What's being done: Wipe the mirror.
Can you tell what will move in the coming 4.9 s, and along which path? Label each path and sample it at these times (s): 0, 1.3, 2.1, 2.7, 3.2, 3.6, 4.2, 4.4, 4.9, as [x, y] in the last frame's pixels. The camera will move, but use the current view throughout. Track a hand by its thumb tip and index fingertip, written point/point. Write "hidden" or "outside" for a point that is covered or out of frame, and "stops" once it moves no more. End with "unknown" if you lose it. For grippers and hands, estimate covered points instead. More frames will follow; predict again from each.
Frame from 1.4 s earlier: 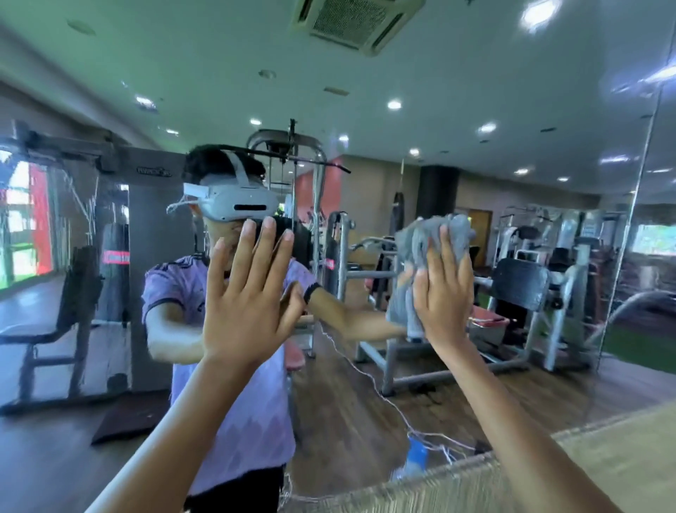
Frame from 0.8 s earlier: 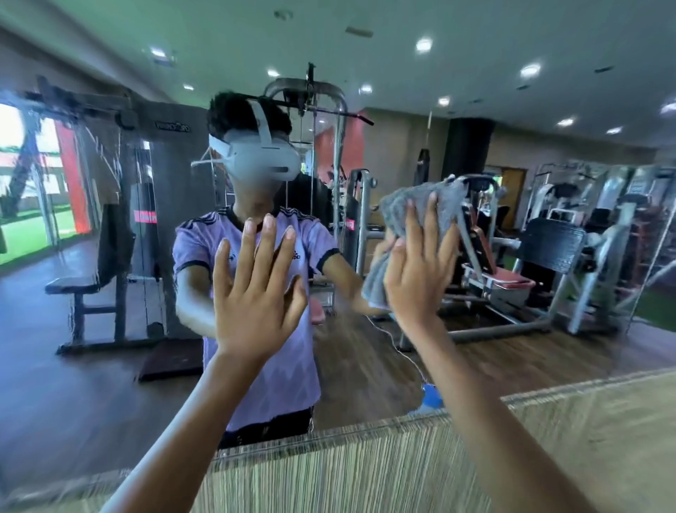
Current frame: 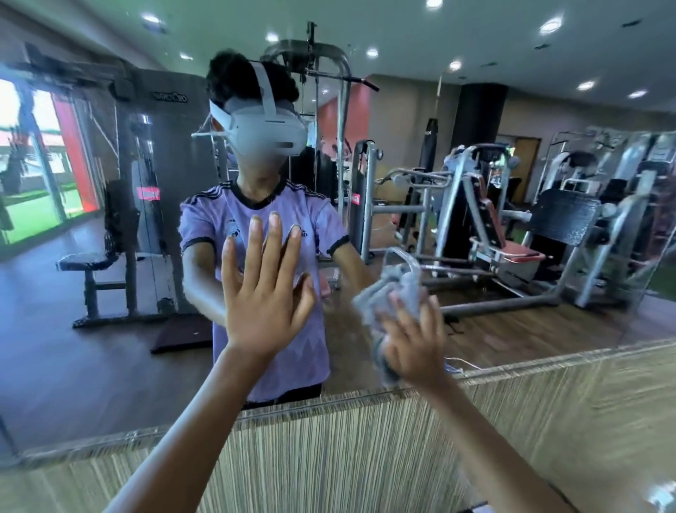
grey cleaning cloth: [389, 309] [408, 329] [441, 335] [358, 338] [350, 278] [374, 114] outside outside outside
left hand: [302, 272]/[287, 225] [300, 310]/[288, 271] [307, 317]/[297, 279] [302, 320]/[297, 283] [283, 266]/[284, 223] [288, 158]/[281, 93] outside outside outside
right hand: [396, 311]/[390, 277] [403, 340]/[406, 313] [428, 338]/[449, 317] [344, 361]/[347, 331] [359, 301]/[347, 268] [365, 147]/[364, 100] outside outside outside

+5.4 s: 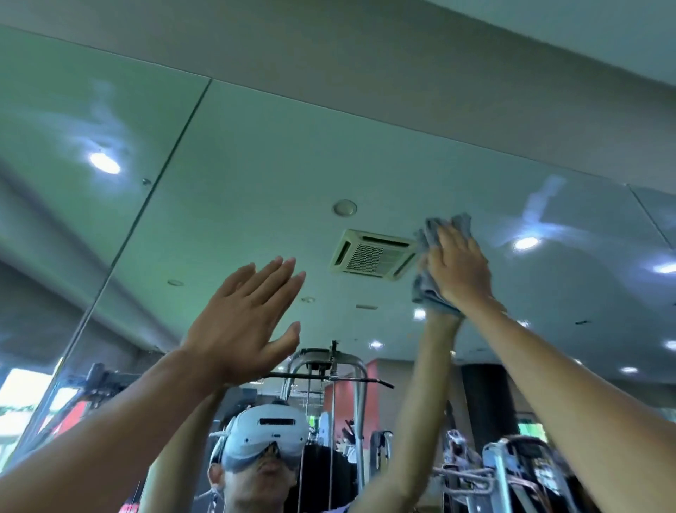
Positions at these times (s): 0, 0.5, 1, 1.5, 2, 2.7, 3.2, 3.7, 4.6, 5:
grey cleaning cloth: [438, 262] [408, 258] [397, 285] [394, 324] [402, 375] [372, 419] [381, 440] outside outside outside
left hand: [294, 322]/[291, 273] [288, 320]/[277, 268] [281, 326]/[269, 277] [271, 356]/[256, 302] [265, 408]/[256, 343] [254, 485]/[245, 404] outside/[225, 493] outside outside outside
right hand: [426, 240]/[426, 223] [407, 246]/[406, 222] [393, 276]/[381, 246] [394, 328]/[370, 295] [403, 368]/[373, 327] [355, 431]/[353, 375] [359, 480]/[355, 417] outside outside outside

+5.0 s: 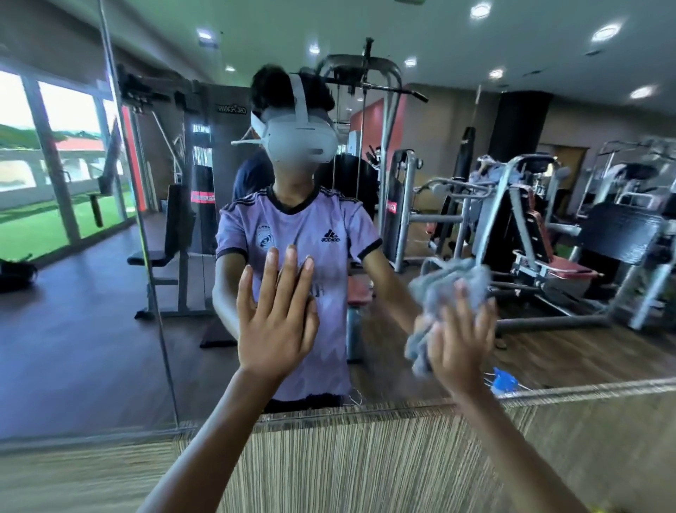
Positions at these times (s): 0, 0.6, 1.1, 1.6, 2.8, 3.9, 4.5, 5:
grey cleaning cloth: [444, 303] [431, 323] [436, 360] [415, 359] outside outside outside outside
left hand: [306, 296]/[299, 257] [306, 298]/[300, 259] [309, 300]/[299, 262] [312, 306]/[301, 269] [316, 76]/outside outside outside outside
right hand: [438, 309]/[445, 272] [421, 332]/[421, 299] [427, 369]/[430, 345] [425, 365]/[426, 341] outside outside outside outside

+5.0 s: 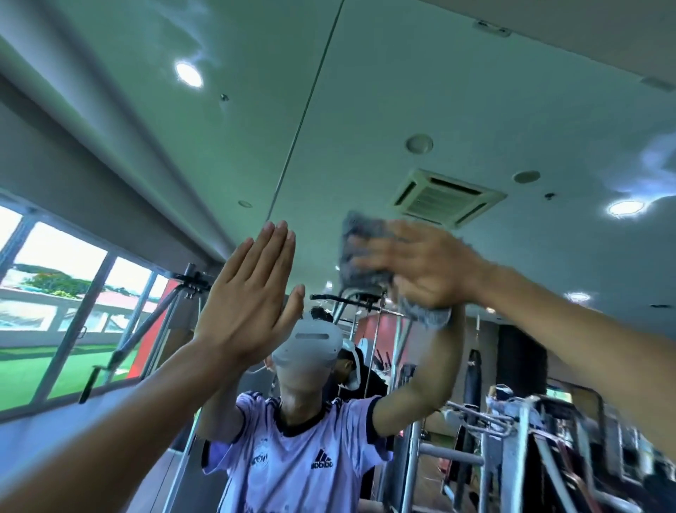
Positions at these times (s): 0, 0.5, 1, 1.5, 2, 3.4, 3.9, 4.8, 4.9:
grey cleaning cloth: [378, 260] [402, 273] [377, 302] [361, 341] [358, 357] outside outside outside outside
left hand: [297, 282]/[282, 232] [278, 309]/[269, 260] [256, 366]/[250, 314] [235, 449]/[231, 389] outside/[212, 460] outside outside outside outside
right hand: [393, 254]/[357, 231] [416, 282]/[379, 259] [388, 315]/[355, 284] [372, 356]/[344, 314] [340, 400]/[324, 352] outside outside outside outside

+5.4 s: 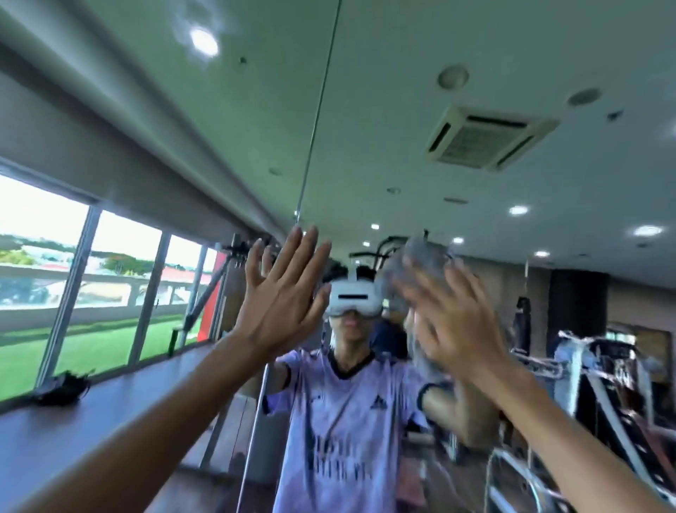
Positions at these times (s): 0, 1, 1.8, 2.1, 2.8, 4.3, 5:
grey cleaning cloth: [420, 291] [387, 116] [374, 171] [361, 238] [309, 363] outside outside
left hand: [325, 276]/[323, 234] [326, 235]/[307, 192] [307, 301]/[288, 259] [292, 366]/[274, 322] [276, 467]/[255, 416] outside outside
right hand: [419, 293]/[405, 255] [360, 117]/[359, 85] [360, 181]/[350, 150] [363, 254]/[330, 232] [320, 395]/[286, 364] outside outside

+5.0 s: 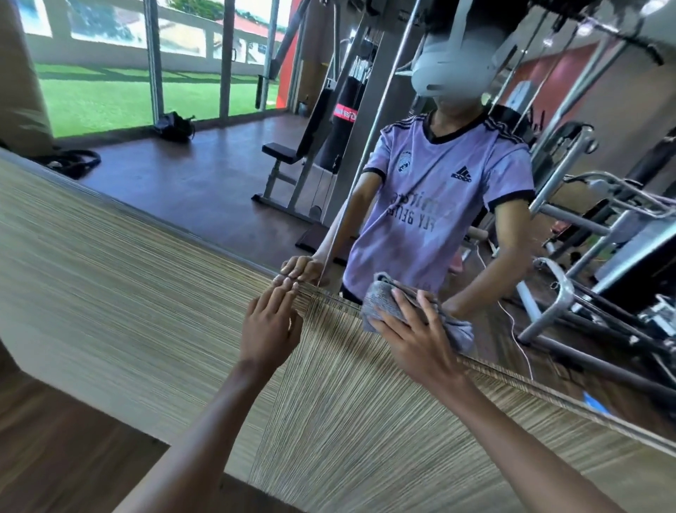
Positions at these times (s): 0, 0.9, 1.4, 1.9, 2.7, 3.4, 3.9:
grey cleaning cloth: [406, 312] [549, 374] outside [554, 382] [673, 437] outside outside
left hand: [293, 312]/[293, 290] [455, 349]/[412, 320] [476, 365]/[435, 337] [478, 365]/[436, 337] [552, 396]/[542, 351] outside/[627, 416] outside
right hand: [388, 324]/[371, 308] [535, 390]/[516, 373] outside/[644, 426] [544, 395]/[519, 377] [652, 446]/[639, 422] outside outside

